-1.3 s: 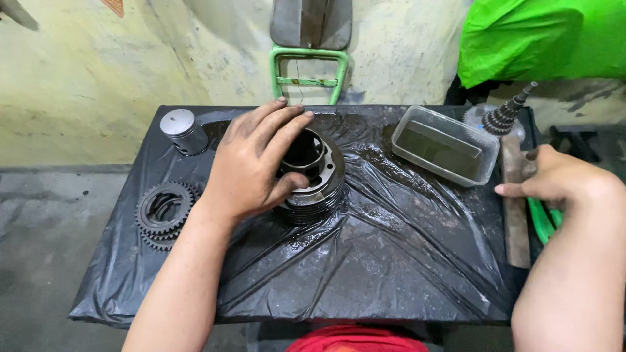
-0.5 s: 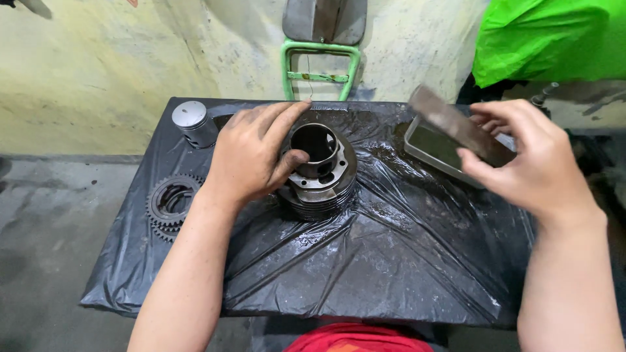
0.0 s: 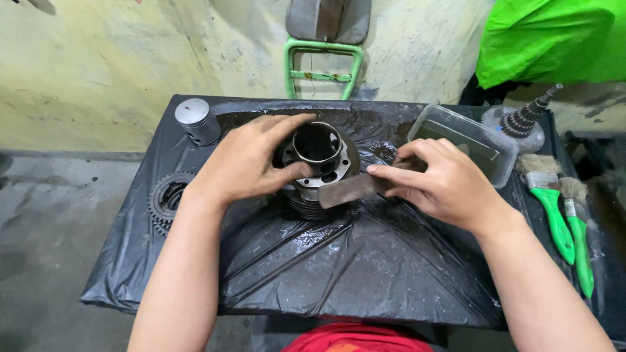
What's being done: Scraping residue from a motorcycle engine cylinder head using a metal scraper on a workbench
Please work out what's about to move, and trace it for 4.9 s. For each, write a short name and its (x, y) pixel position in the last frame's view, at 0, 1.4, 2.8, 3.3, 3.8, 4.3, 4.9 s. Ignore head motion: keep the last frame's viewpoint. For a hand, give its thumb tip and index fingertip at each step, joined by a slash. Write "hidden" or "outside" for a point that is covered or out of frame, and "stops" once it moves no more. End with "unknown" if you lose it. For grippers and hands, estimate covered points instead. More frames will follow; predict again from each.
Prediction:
flat brown scraping tool: (377, 182) (386, 178) (402, 174) (400, 178) (403, 178) (394, 177) (376, 186)
left hand: (312, 169)/(314, 115) (302, 192)/(298, 126) (303, 188)/(270, 152) (303, 187)/(273, 151) (292, 164)/(270, 147) (299, 160)/(278, 147) (300, 160)/(279, 147)
right hand: (389, 189)/(371, 169) (405, 173)/(418, 155) (418, 165)/(443, 155) (415, 170)/(441, 154) (419, 166)/(445, 150) (413, 169)/(434, 150) (404, 186)/(409, 155)

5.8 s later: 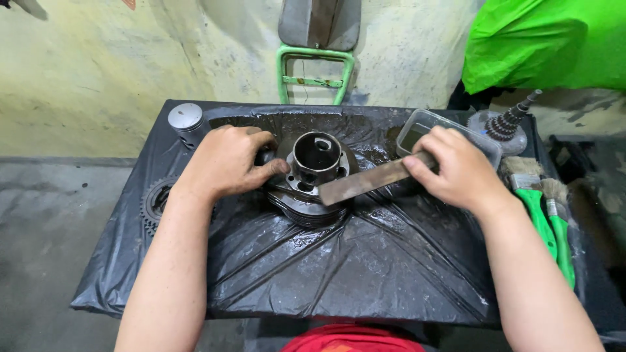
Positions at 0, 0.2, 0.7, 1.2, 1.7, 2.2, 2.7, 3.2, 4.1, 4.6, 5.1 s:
flat brown scraping tool: (379, 177) (363, 179) (361, 181) (364, 185) (374, 177) (362, 175) (361, 177) (367, 174) (350, 189) stops
right hand: (407, 161)/(417, 157) (395, 165)/(409, 164) (388, 165)/(404, 161) (392, 168)/(398, 163) (399, 183)/(399, 153) (387, 178)/(385, 152) (387, 177)/(384, 155) (388, 175)/(388, 149) (376, 184)/(373, 162) (380, 182)/(377, 159) (386, 185)/(376, 160)

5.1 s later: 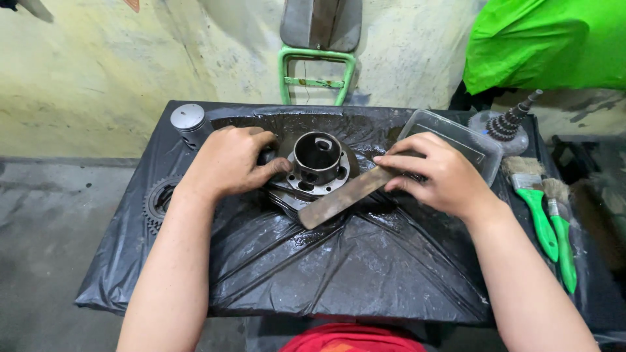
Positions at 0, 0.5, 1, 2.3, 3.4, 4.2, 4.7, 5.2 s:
flat brown scraping tool: (354, 191) (356, 197) (369, 194) (361, 204) (367, 196) (347, 213) (348, 212) (357, 191)
right hand: (386, 186)/(376, 160) (383, 187)/(381, 164) (394, 183)/(397, 162) (382, 189)/(386, 177) (390, 180)/(395, 166) (371, 205)/(375, 191) (373, 202)/(373, 193) (381, 187)/(391, 171)

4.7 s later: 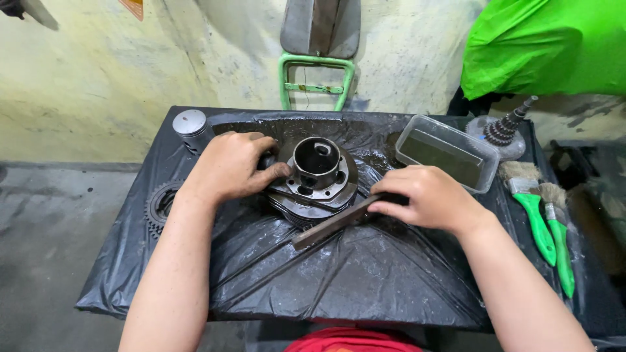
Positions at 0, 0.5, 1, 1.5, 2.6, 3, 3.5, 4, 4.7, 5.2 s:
flat brown scraping tool: (347, 216) (356, 195) (351, 193) (354, 187) (350, 190) (360, 181) (354, 185) (353, 187) (345, 194) (338, 202)
right hand: (372, 206)/(372, 198) (380, 192)/(390, 176) (377, 202)/(377, 170) (379, 188)/(372, 163) (383, 180)/(367, 163) (394, 173)/(380, 158) (386, 178)/(377, 165) (387, 176)/(382, 169) (381, 178)/(374, 172) (375, 182)/(367, 178)

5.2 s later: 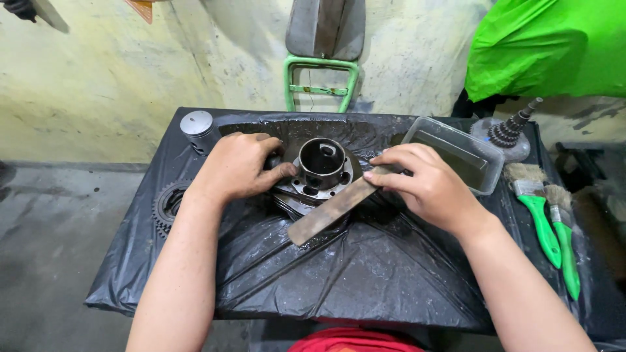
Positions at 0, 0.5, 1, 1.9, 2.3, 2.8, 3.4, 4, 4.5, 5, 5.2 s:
flat brown scraping tool: (342, 203) (346, 201) (344, 200) (344, 200) (382, 172) (383, 170) (373, 180) (352, 193) (364, 185) (363, 184) (365, 177)
right hand: (379, 184)/(371, 179) (384, 182)/(374, 178) (383, 182)/(373, 178) (385, 184)/(375, 178) (414, 164)/(407, 158) (416, 164)/(407, 158) (402, 174)/(391, 164) (388, 181)/(376, 174) (398, 174)/(388, 168) (396, 175)/(387, 166) (401, 168)/(389, 160)

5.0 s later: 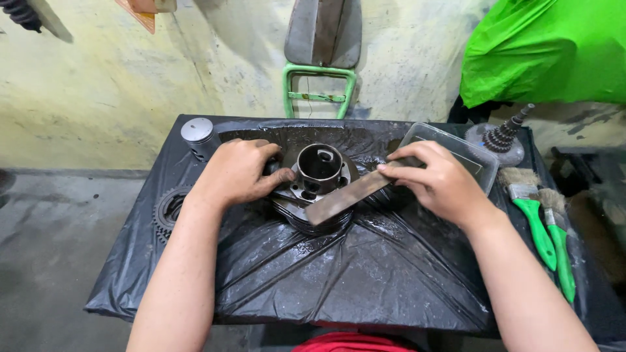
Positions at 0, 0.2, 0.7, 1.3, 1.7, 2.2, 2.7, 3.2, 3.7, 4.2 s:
flat brown scraping tool: (360, 189) (361, 182) (356, 187) (386, 174) (372, 203) (378, 201) (371, 205) (364, 210) stops
right hand: (392, 180)/(383, 171) (396, 173)/(385, 164) (390, 177)/(382, 171) (413, 172)/(406, 165) (403, 198)/(405, 184) (405, 192)/(404, 182) (399, 190)/(397, 183) (392, 199)/(392, 190) (395, 195)/(400, 182) (396, 207)/(408, 195)

